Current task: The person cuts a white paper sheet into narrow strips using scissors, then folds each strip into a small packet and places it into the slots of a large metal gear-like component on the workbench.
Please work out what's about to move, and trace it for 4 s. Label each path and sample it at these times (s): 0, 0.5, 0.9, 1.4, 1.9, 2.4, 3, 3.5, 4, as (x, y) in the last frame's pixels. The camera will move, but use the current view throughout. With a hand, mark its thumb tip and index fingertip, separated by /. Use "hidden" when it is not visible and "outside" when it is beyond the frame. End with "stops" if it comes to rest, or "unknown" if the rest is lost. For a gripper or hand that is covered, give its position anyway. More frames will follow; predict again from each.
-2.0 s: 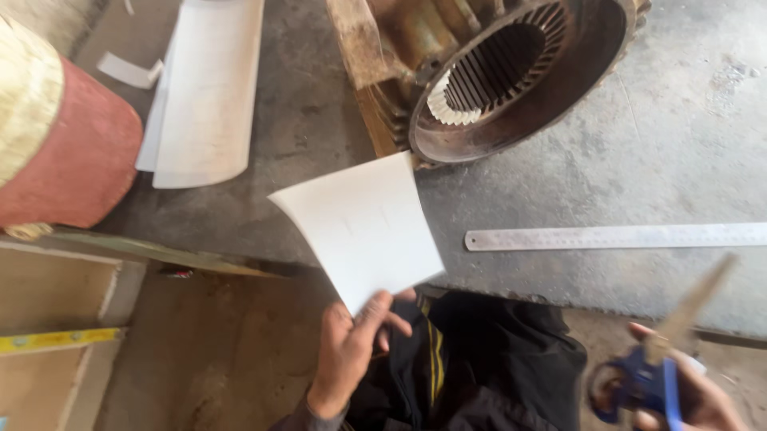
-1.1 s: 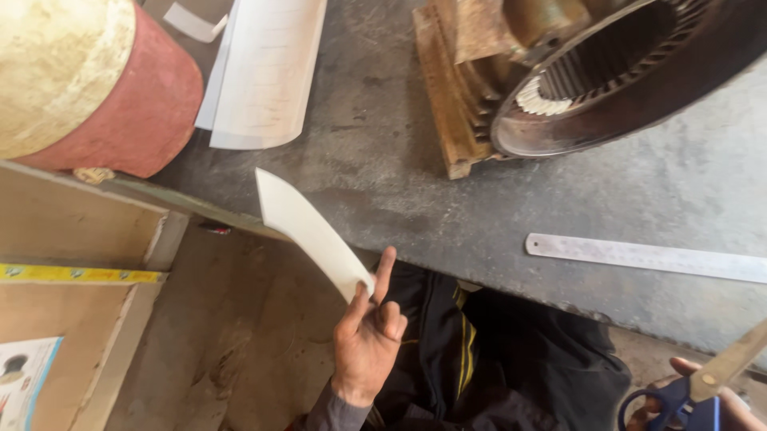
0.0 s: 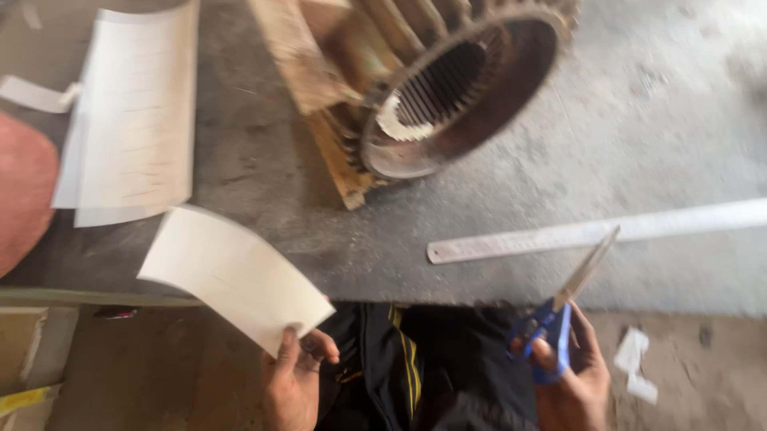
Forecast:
blue-handled scissors: (560, 302) (507, 325) (516, 322) (536, 323) (587, 326) (502, 318) (672, 365) (512, 314) hidden
white paper sheet: (234, 275) (231, 290) (240, 284) (212, 286) (218, 287) (224, 288) (224, 281) (225, 275) (133, 325)
left hand: (286, 332)/(307, 311) (285, 346)/(303, 311) (294, 340)/(305, 339) (279, 340)/(289, 341) (201, 316)/(208, 316) (298, 333)/(305, 338) unknown
right hand: (542, 348)/(563, 304) (490, 382)/(486, 313) (521, 382)/(501, 313) (531, 388)/(514, 317) (580, 384)/(578, 315) (502, 384)/(487, 304) (637, 421)/(649, 341) (510, 376)/(493, 297) (579, 332)/(573, 261)

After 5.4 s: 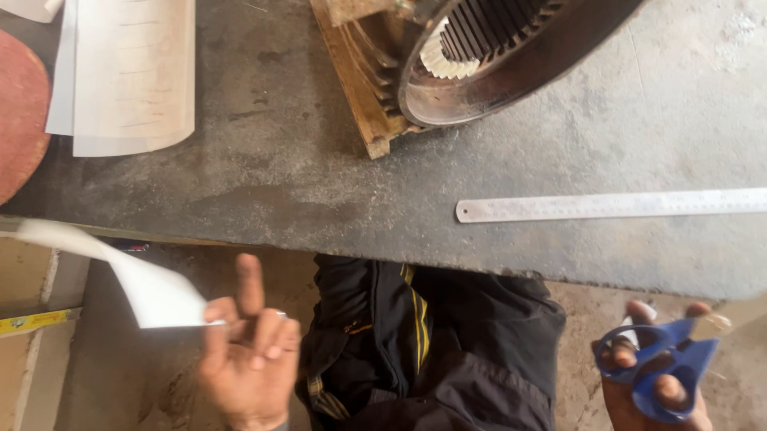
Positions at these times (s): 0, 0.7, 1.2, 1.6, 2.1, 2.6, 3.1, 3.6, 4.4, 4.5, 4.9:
blue-handled scissors: (707, 329) (614, 301) (499, 326) (477, 339) (485, 335) (464, 333) (466, 319) (475, 306) stops
white paper sheet: (138, 281) (197, 237) (362, 189) (419, 188) (422, 183) (435, 194) (455, 191) (460, 187) (466, 188) stops
left hand: (214, 311)/(219, 320) (266, 290)/(278, 288) (366, 270)/(389, 280) (402, 270)/(421, 274) (406, 260)/(426, 271) (415, 265)/(429, 269) (433, 268)/(446, 267) (434, 270)/(451, 266) stops
right hand: (655, 377)/(680, 313) (588, 349)/(586, 280) (493, 386)/(482, 322) (493, 395)/(471, 320) (462, 386)/(467, 324) (447, 387)/(451, 325) (459, 379)/(452, 307) (469, 368)/(461, 293) stops

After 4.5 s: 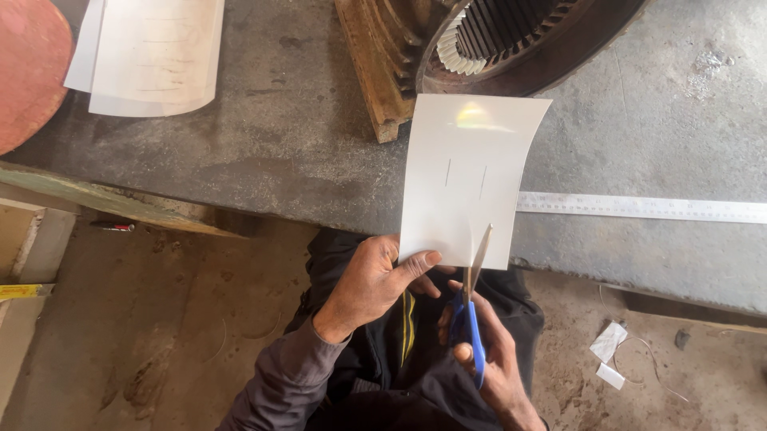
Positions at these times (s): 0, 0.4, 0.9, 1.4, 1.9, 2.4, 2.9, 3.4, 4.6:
blue-handled scissors: (467, 295) (468, 295) (467, 294) (465, 295) (464, 296) (465, 294) (476, 286) (478, 285) (486, 285)
white paper sheet: (466, 180) (466, 180) (465, 180) (463, 182) (463, 182) (465, 182) (479, 199) (478, 202) (480, 231)
left hand: (433, 256)/(445, 257) (433, 258)/(446, 257) (433, 256)/(445, 257) (431, 257)/(443, 259) (431, 259)/(442, 263) (430, 256)/(442, 265) (439, 267)/(450, 273) (441, 270)/(450, 278) (451, 270)/(466, 209)
right hand: (455, 349)/(456, 286) (456, 349)/(455, 285) (454, 346)/(454, 285) (453, 347)/(453, 287) (452, 348)/(452, 290) (444, 341)/(454, 292) (453, 340)/(457, 286) (452, 331)/(463, 284) (458, 333)/(463, 301)

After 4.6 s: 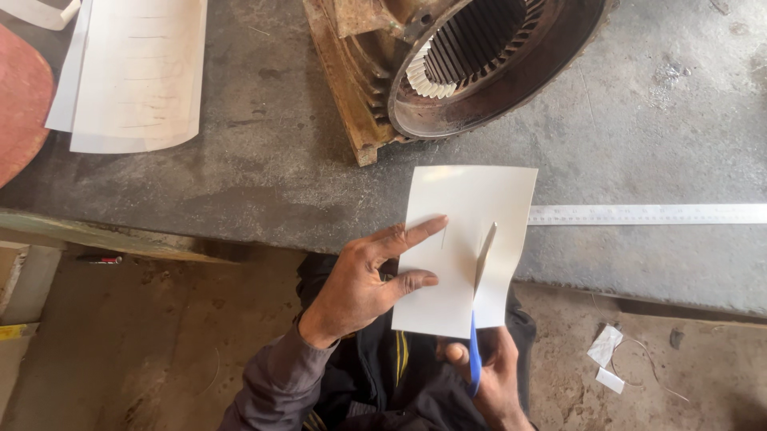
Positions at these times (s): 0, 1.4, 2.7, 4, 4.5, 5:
blue-handled scissors: (475, 299) (479, 389) (478, 272) (482, 252) (623, 213) (446, 340)
white paper sheet: (461, 248) (419, 210) (452, 248) (452, 253) (338, 232) (422, 200)
left hand: (437, 287)/(446, 227) (399, 249)/(401, 191) (438, 290)/(446, 223) (434, 286)/(446, 221) (345, 249)/(325, 196) (420, 246)/(412, 175)
right hand: (449, 349)/(454, 316) (470, 406)/(467, 380) (451, 317)/(461, 289) (453, 293)/(469, 272) (565, 245)/(587, 217) (439, 387)/(436, 326)

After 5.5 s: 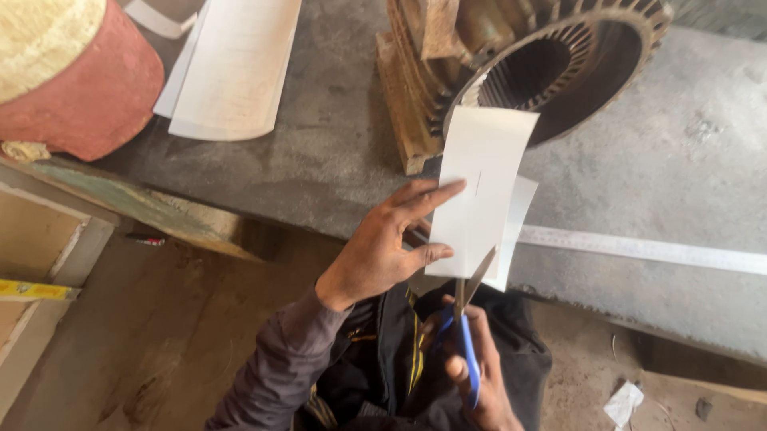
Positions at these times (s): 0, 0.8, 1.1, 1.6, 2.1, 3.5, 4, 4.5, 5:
blue-handled scissors: (461, 309) (460, 298) (458, 297) (458, 296) (457, 292) (479, 285) (489, 276) (486, 282) (500, 273)
white paper sheet: (478, 192) (476, 188) (474, 186) (474, 185) (477, 180) (496, 206) (499, 209) (489, 219) (487, 241)
left hand: (455, 258)/(463, 185) (452, 267)/(460, 180) (451, 265)/(457, 179) (451, 264)/(456, 178) (452, 262)/(458, 174) (461, 284)/(479, 195) (467, 288)/(488, 199) (473, 256)/(487, 194) (477, 241)/(493, 195)
right hand: (449, 363)/(445, 303) (449, 351)/(448, 295) (448, 350)/(449, 294) (442, 344)/(450, 294) (439, 339)/(449, 302) (454, 327)/(465, 298) (458, 314)/(467, 289) (453, 314)/(464, 294) (454, 316)/(471, 286)

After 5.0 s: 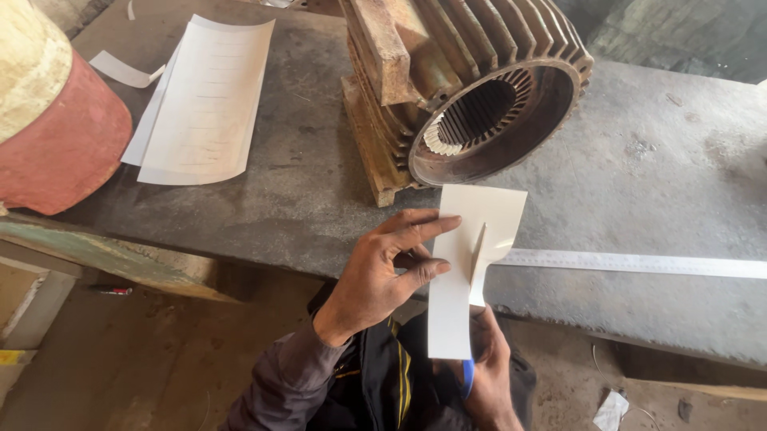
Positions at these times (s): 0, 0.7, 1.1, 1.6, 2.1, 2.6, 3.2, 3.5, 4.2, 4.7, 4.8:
blue-handled scissors: (471, 299) (474, 298) (474, 289) (558, 254) (682, 220) stops
white paper sheet: (458, 268) (454, 280) (453, 283) (403, 262) (379, 258) (378, 297) (282, 215) (390, 332) (452, 342) (471, 354) (477, 352)
white paper strip: (485, 249) (485, 249) (485, 249) (485, 249) (485, 249) (468, 226) (326, 168) stops
left hand: (448, 269)/(459, 225) (452, 278)/(464, 233) (451, 283)/(464, 238) (398, 258)/(391, 206) (389, 240)/(383, 235) (396, 268)/(391, 258) (274, 201)/(265, 198) (388, 298)/(379, 292) (450, 295)/(450, 283) (461, 283)/(459, 269) (464, 281)/(460, 267)
right hand: (435, 343)/(449, 311) (442, 337)/(455, 311) (448, 320)/(459, 302) (539, 296)/(554, 267) (666, 244)/(680, 216) (492, 261)/(486, 249) (348, 256)/(345, 227) (407, 283)/(407, 258) (468, 303)/(469, 295) (475, 290)/(478, 275) (477, 287)/(481, 274)

